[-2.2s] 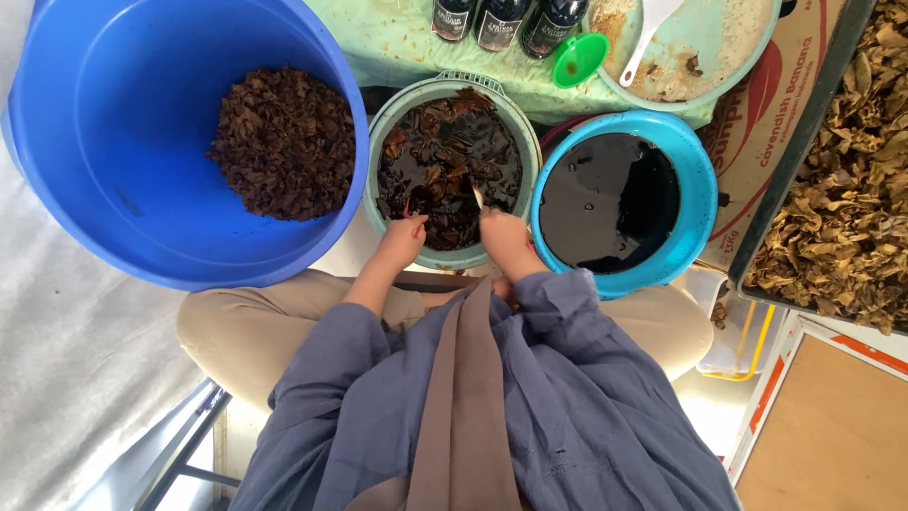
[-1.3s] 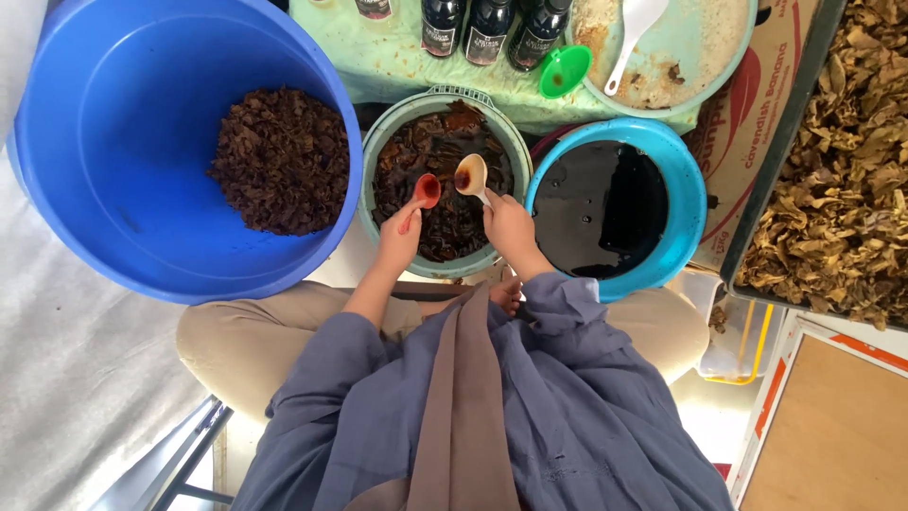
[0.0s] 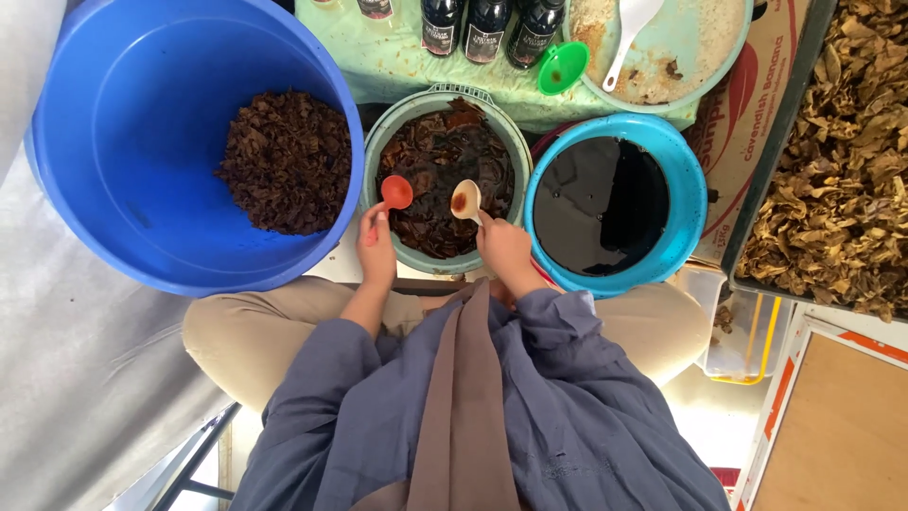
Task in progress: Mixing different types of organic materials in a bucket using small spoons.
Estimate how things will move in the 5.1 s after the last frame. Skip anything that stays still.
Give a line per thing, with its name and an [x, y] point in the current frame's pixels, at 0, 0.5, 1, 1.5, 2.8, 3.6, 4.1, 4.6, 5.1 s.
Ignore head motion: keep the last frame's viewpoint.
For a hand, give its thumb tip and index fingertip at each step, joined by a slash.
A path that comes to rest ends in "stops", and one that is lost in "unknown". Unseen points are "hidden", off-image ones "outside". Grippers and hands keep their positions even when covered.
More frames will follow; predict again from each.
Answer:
small cream-white plastic spoon: [471, 207] [479, 203] [490, 186] [495, 202] [456, 148] [481, 160] [456, 160] [467, 198] [477, 199]
left hand: [384, 213]/[385, 202] [367, 214]/[359, 220] [459, 330]/[488, 312] [468, 345]/[477, 342] [389, 225]/[385, 224] [406, 191]/[408, 196] [401, 205]/[409, 208] [402, 199]/[407, 219] [403, 197]/[410, 219]
right hand: [483, 225]/[481, 212] [481, 212]/[483, 200] [508, 219]/[503, 202] [495, 219]/[497, 221] [473, 167]/[472, 161] [506, 198]/[495, 175] [476, 189]/[467, 174] [493, 237]/[483, 209] [493, 219]/[490, 204]

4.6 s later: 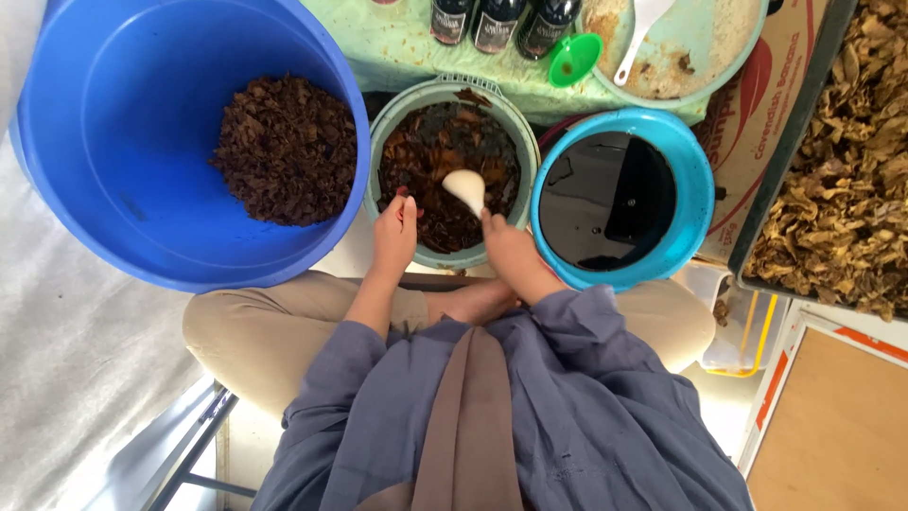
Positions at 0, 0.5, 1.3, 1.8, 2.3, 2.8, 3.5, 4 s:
small red plastic spoon: [402, 200] [405, 192] [398, 186] [416, 166] [419, 166] [429, 210] [434, 218] [424, 216]
small cream-white plastic spoon: [471, 196] [482, 197] [478, 160] [453, 153] [455, 144] [478, 205] [475, 201] [477, 214]
left hand: [408, 198]/[412, 219] [407, 196]/[415, 218] [401, 199]/[417, 206] [422, 181]/[437, 187] [437, 191]/[442, 190] [428, 226]/[440, 230] [441, 215]/[449, 220] [425, 225]/[435, 235]
right hand: [497, 235]/[487, 207] [497, 218]/[494, 203] [496, 188]/[489, 174] [474, 180]/[468, 167] [473, 170]/[467, 158] [496, 224]/[494, 216] [482, 213]/[478, 201] [497, 232]/[496, 225]

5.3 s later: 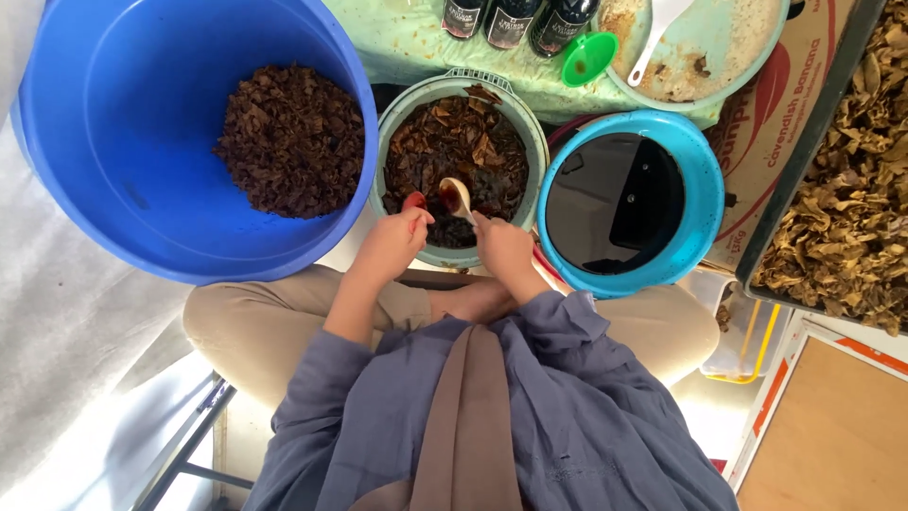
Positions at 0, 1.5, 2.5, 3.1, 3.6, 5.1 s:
small red plastic spoon: [414, 209] [409, 203] [421, 191] [419, 153] [417, 158] [417, 177]
small cream-white plastic spoon: [460, 203] [448, 187] [492, 155] [471, 125] [470, 128] [482, 151]
left hand: [419, 223]/[426, 225] [416, 199]/[429, 209] [429, 202]/[439, 208] [424, 168]/[432, 176] [430, 171]/[437, 178] [428, 194]/[437, 201]
right hand: [479, 227]/[475, 212] [478, 217]/[464, 202] [499, 185]/[497, 167] [492, 143]/[481, 135] [495, 159]/[479, 141] [507, 197]/[492, 171]

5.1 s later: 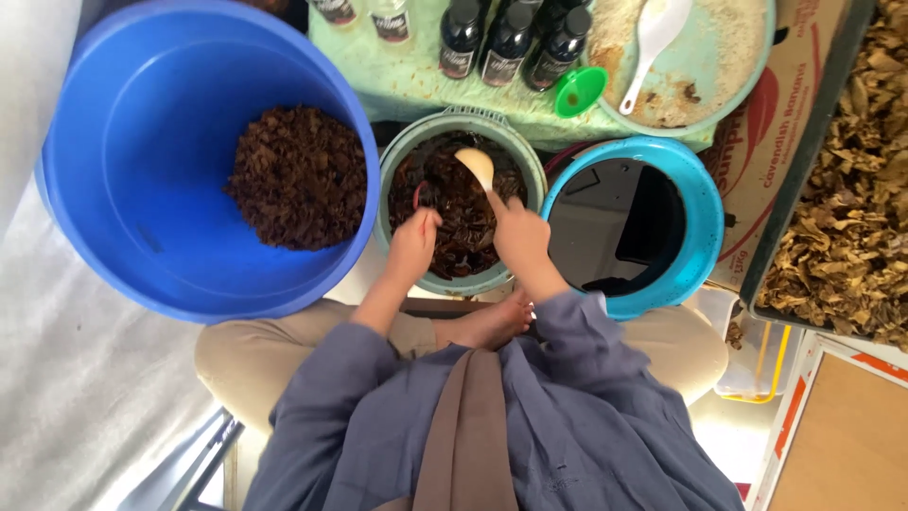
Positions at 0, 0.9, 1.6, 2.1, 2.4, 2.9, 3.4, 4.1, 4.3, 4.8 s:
small red plastic spoon: [418, 202] [421, 213] [422, 229] [420, 237] [417, 222] [426, 215] [427, 229] [425, 210] [418, 210] [414, 222]
small cream-white plastic spoon: [481, 175] [484, 191] [491, 232] [484, 228] [489, 222] [479, 212] [481, 218] [485, 180] [485, 211] [488, 211]
left hand: [429, 217]/[438, 224] [420, 207]/[430, 213] [425, 240]/[432, 247] [421, 236]/[426, 241] [421, 234]/[432, 240] [426, 232]/[435, 237] [430, 229]/[436, 234] [422, 222]/[433, 230] stops
right hand: [506, 218]/[491, 194] [485, 197]/[486, 182] [501, 253]/[498, 240] [485, 241]/[484, 224] [496, 243]/[497, 224] [492, 242]/[486, 214] [488, 238]/[485, 210] [501, 221]/[497, 192] [495, 238]/[494, 216] [490, 224]/[493, 212]

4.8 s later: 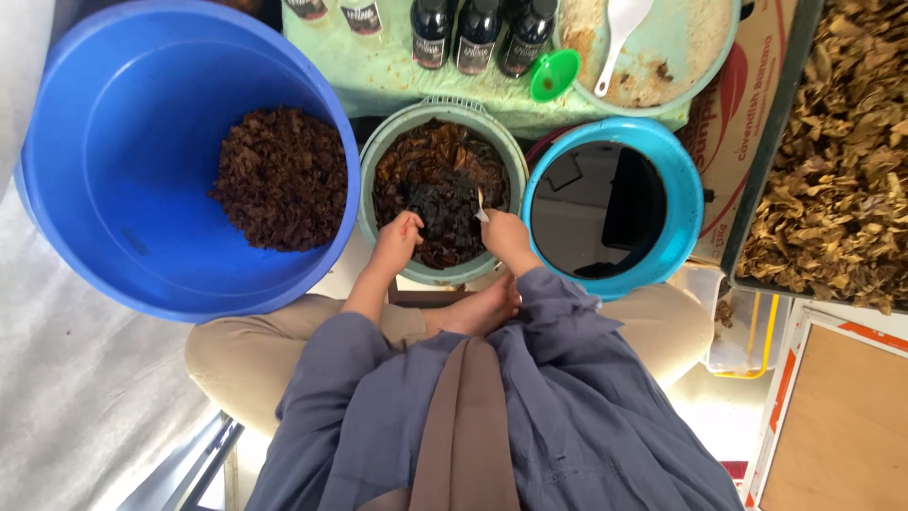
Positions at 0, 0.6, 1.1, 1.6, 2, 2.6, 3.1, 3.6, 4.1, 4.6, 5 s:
small cream-white plastic spoon: [481, 209] [482, 200] [486, 196] [482, 171] [482, 169] [487, 222] [487, 222] [480, 206] [478, 204] [472, 177] [475, 178]
left hand: [410, 223]/[419, 229] [429, 245]/[423, 238] [415, 241]/[411, 226] [393, 208]/[402, 216] [418, 225]/[420, 229] [423, 228]/[424, 235] [422, 225]/[421, 231] [417, 223]/[418, 231] [425, 228]/[424, 234] [420, 229]/[421, 234] [417, 221]/[419, 226]
right hand: [484, 222]/[486, 210] [507, 232]/[495, 215] [500, 235]/[494, 212] [490, 194]/[486, 181] [494, 195]/[489, 182] [542, 215]/[549, 208] [502, 225]/[515, 220] [498, 228]/[499, 222] [488, 214]/[489, 212] [494, 211]/[493, 194] [491, 206]/[490, 201]

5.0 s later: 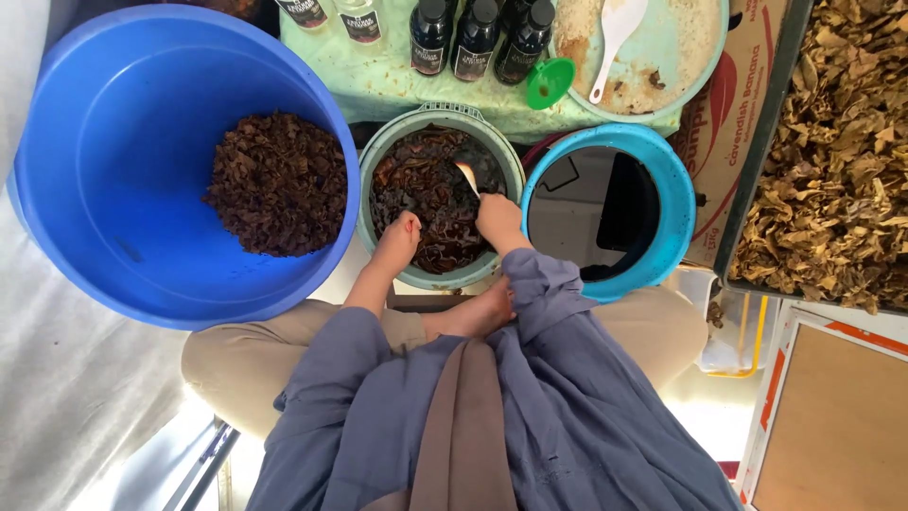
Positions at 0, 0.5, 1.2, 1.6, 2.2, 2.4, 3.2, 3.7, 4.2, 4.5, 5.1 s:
small red plastic spoon: [410, 224] [407, 224] [411, 232] [411, 232] [417, 218] [413, 214] [395, 208] [400, 208] [398, 214] [417, 227] [422, 244]
small cream-white plastic spoon: [470, 180] [466, 208] [462, 224] [465, 225] [460, 208] [457, 201] [474, 192] [469, 190] [472, 181] [467, 220] [462, 227]
left hand: [412, 224]/[415, 228] [425, 239]/[425, 243] [429, 247]/[430, 247] [429, 254]/[429, 253] [416, 235]/[422, 238] [416, 237]/[419, 237] [393, 223]/[402, 225] [401, 208]/[409, 210] [406, 226]/[412, 229] [420, 242]/[423, 246] [426, 246]/[428, 251]
right hand: [486, 208]/[484, 203] [488, 237]/[482, 222] [472, 238]/[474, 248] [483, 248]/[475, 239] [476, 231]/[472, 217] [469, 225]/[466, 206] [486, 210]/[486, 194] [472, 197]/[473, 184] [477, 205]/[473, 190] [482, 244]/[478, 227] [466, 235]/[464, 225]

